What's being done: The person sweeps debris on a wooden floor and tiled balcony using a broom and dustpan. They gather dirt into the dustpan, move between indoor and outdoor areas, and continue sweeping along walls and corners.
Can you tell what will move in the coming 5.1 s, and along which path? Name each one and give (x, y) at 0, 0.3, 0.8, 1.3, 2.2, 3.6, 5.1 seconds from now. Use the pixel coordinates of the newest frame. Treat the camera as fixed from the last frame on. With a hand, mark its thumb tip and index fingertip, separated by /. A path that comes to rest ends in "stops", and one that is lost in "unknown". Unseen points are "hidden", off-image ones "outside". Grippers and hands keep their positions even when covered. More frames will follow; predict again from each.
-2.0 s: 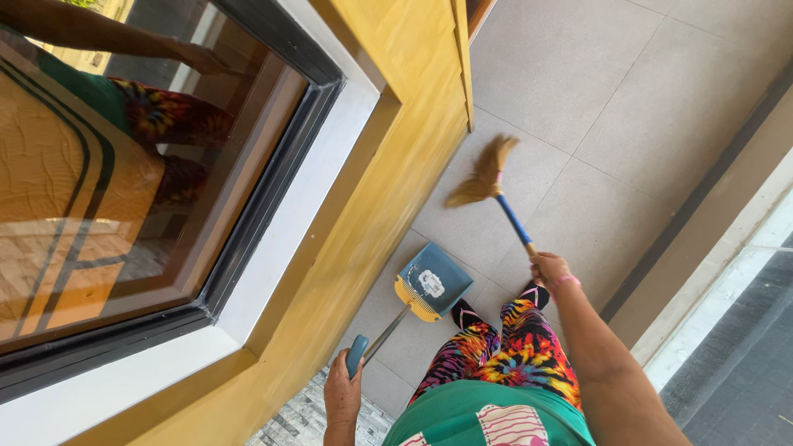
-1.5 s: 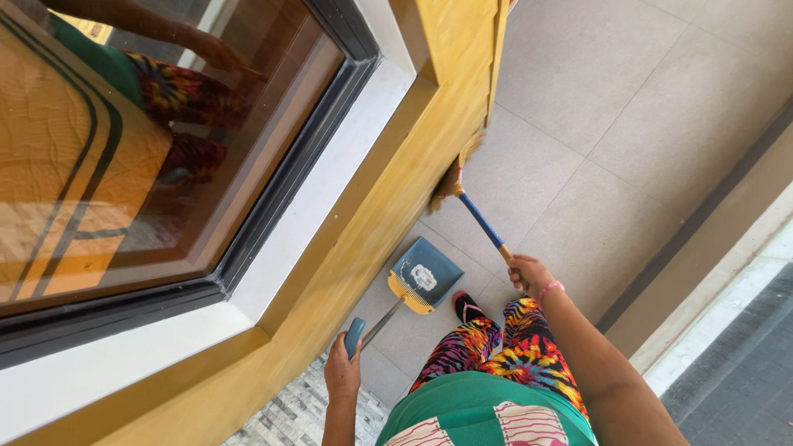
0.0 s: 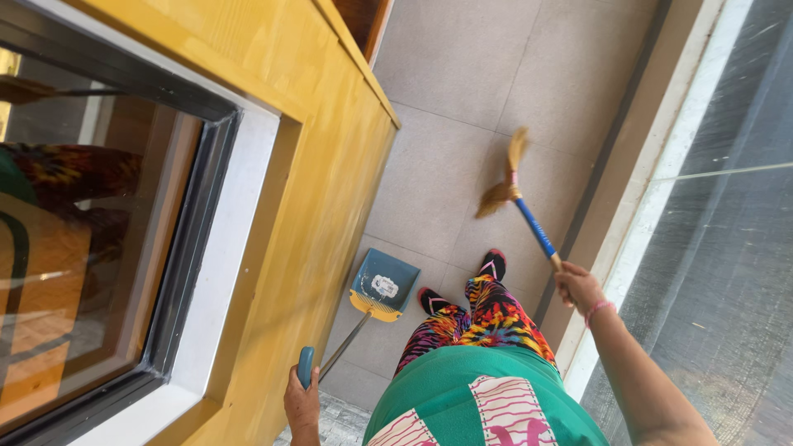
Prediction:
straw broom with blue handle: (519, 203) (473, 220) (565, 200) (588, 192) (483, 64) (487, 35) outside
blue and yellow long-handled dustpan: (379, 292) (394, 282) (446, 220) (490, 178) (443, 122) (444, 75) outside
left hand: (316, 364)/(303, 365) (329, 352)/(314, 352) (367, 293)/(350, 296) (410, 236)/(391, 242) (388, 157)/(371, 150) (388, 118)/(377, 111) outside
right hand: (556, 274)/(557, 260) (531, 281)/(529, 270) (618, 282)/(619, 270) (613, 264)/(614, 254) (511, 154)/(509, 149) (509, 90)/(508, 90) outside

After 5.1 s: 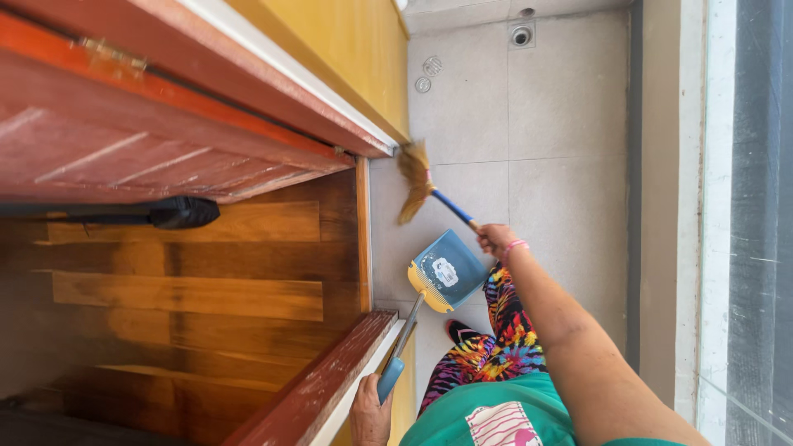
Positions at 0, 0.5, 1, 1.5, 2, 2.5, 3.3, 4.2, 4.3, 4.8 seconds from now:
straw broom with blue handle: (436, 193) (511, 119) (540, 97) (515, 69) (575, 24) (504, 37) outside outside outside outside
blue and yellow long-handled dustpan: (440, 276) (475, 178) (447, 111) (447, 81) (462, 73) (440, 50) (418, 36) (432, 46) (431, 46) (446, 50)
left hand: (391, 385)/(377, 375) (405, 261)/(389, 258) (385, 177)/(371, 175) (382, 117)/(367, 115) (402, 84)/(382, 94) (405, 73)/(385, 76) (403, 71)/(383, 76) (404, 77)/(385, 79) stops
right hand: (473, 228)/(474, 231) (560, 197)/(556, 190) (562, 151)/(557, 156) (536, 148)/(546, 135) (576, 125)/(588, 117) (538, 129)/(543, 126) (452, 21)/(456, 21) (480, 11)/(476, 11) (502, 11)/(499, 11) (483, 35)/(475, 38)

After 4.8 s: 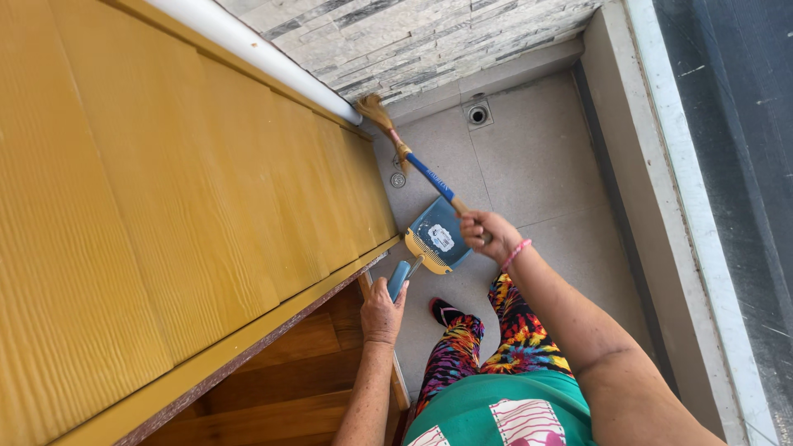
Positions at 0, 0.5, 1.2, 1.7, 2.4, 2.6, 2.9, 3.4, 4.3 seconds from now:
straw broom with blue handle: (411, 159) (565, 112) (596, 126) (498, 135) (575, 147) (508, 135) (516, 166) (549, 121) (596, 265)
blue and yellow long-handled dustpan: (436, 242) (454, 234) (500, 204) (502, 203) (493, 208) (495, 209) (498, 206) (500, 206) (491, 240)
left hand: (406, 281)/(388, 287) (406, 283)/(389, 289) (428, 267)/(413, 272) (428, 247)/(413, 248) (427, 247)/(412, 249) (427, 246)/(412, 248) (429, 243)/(414, 245) (428, 244)/(411, 246) (421, 253)/(405, 251)
right hand: (465, 214)/(458, 215) (594, 168)/(583, 166) (596, 217)/(587, 218) (510, 196)/(514, 200) (552, 237)/(553, 230) (514, 225)/(513, 219) (524, 232)/(523, 223) (559, 214)/(560, 211) (585, 373)/(579, 371)

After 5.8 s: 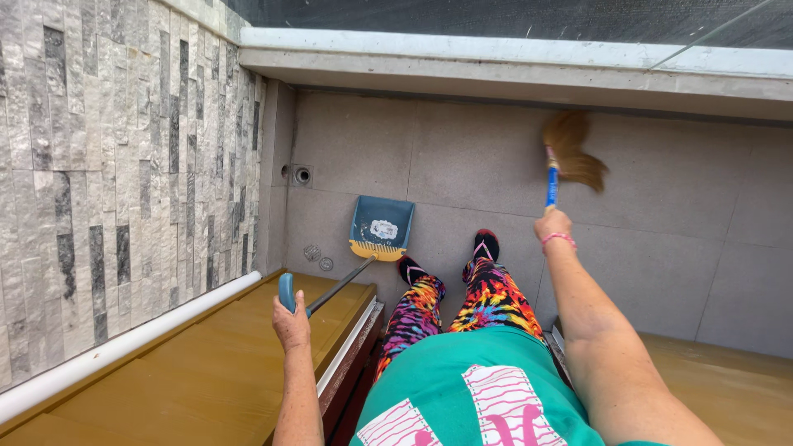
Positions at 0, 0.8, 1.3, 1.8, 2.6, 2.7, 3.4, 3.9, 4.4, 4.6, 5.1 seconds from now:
straw broom with blue handle: (554, 171) (468, 162) (394, 236) (551, 234) (376, 243) (367, 242) (379, 223) (497, 225) (466, 228) (401, 235) (425, 171)
blue and yellow long-handled dustpan: (380, 234) (347, 244) (339, 248) (337, 249) (327, 256) (324, 259) (318, 268) (321, 265) (333, 263) (333, 265) (345, 266)
left hand: (300, 289)/(287, 294) (289, 281)/(279, 289) (287, 280)/(278, 287) (280, 298)/(270, 303) (278, 297)/(269, 301) (277, 299)/(268, 302) (280, 320)/(273, 324) (286, 325)/(264, 321) (290, 320)/(279, 321) (287, 320)/(276, 321) (296, 324)/(286, 326)
right hand: (542, 215)/(547, 214) (476, 210)/(480, 205) (453, 280)/(438, 262) (564, 314)/(577, 300) (439, 279)/(436, 268) (440, 275)/(436, 263) (426, 252)/(426, 247) (551, 316)/(559, 293) (488, 271)/(494, 272) (445, 267)/(451, 263) (506, 221)/(506, 202)

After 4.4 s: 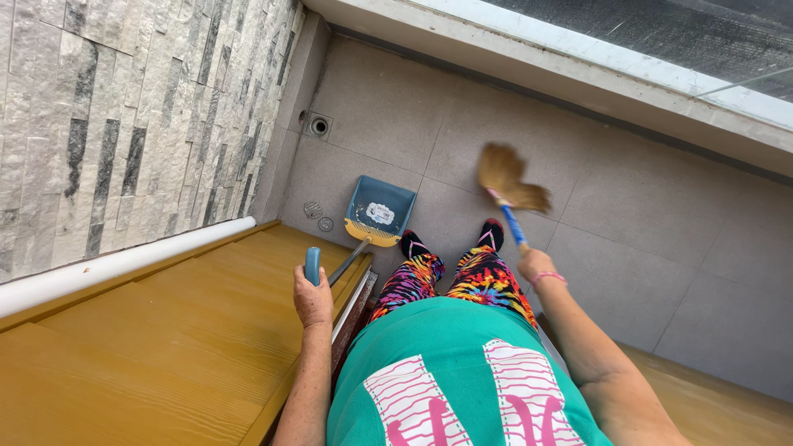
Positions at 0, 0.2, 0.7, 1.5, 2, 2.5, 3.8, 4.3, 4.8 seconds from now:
straw broom with blue handle: (507, 209) (440, 203) (488, 143) (431, 140) (406, 183) (341, 73) (416, 243) (457, 254) (438, 236)
blue and yellow long-handled dustpan: (377, 217) (377, 219) (391, 222) (372, 221) (336, 233) (334, 220) (460, 302) (500, 325) (512, 328)
left hand: (323, 267)/(309, 266) (321, 266)/(307, 265) (331, 272)/(318, 273) (318, 277)/(305, 277) (310, 269)/(297, 269) (351, 280)/(333, 279) (520, 341)/(513, 355) (546, 339)/(552, 359) (671, 329)/(668, 330)
right hand: (522, 255)/(525, 257) (482, 243)/(485, 241) (561, 208)/(562, 190) (518, 180)/(515, 164) (478, 179)/(470, 170) (417, 58)/(409, 49) (454, 164)/(438, 165) (464, 203)/(461, 199) (474, 152)/(457, 135)

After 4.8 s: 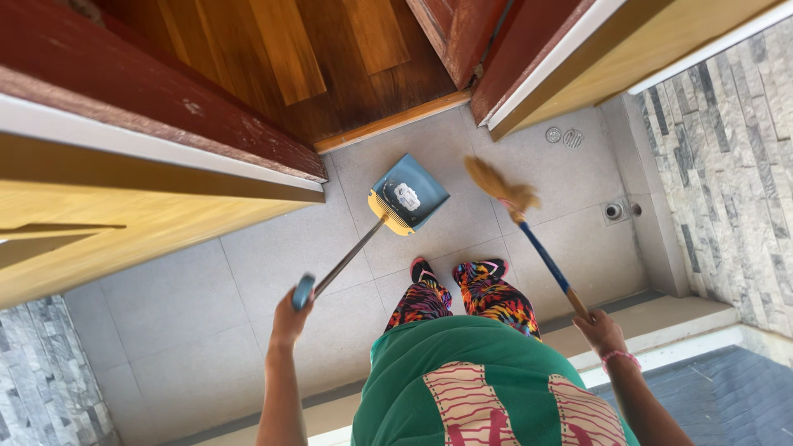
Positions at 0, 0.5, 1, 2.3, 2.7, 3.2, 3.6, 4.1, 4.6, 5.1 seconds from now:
straw broom with blue handle: (524, 227) (520, 227) (460, 104) (457, 125) (479, 125) (458, 73) (408, 83) (379, 19) (325, 86) (311, 60)
blue and yellow long-handled dustpan: (404, 199) (374, 202) (390, 184) (421, 142) (417, 148) (412, 129) (380, 130) (331, 125) (315, 96) (315, 88)
left hand: (313, 298)/(309, 294) (338, 304)/(331, 307) (372, 212)/(360, 218) (390, 146)/(378, 148) (387, 161)/(373, 163) (377, 183)/(364, 185) (360, 198)/(347, 201) (321, 177)/(311, 186) (313, 131)/(307, 145) (314, 124)/(306, 139)
right hand: (569, 314)/(583, 314) (564, 297)/(580, 298) (533, 172)/(537, 161) (565, 171)/(557, 171) (536, 164)/(534, 166) (549, 134)/(544, 123) (461, 114)/(460, 114) (459, 63)/(458, 60) (397, 84)/(395, 88) (378, 47)/(368, 46)

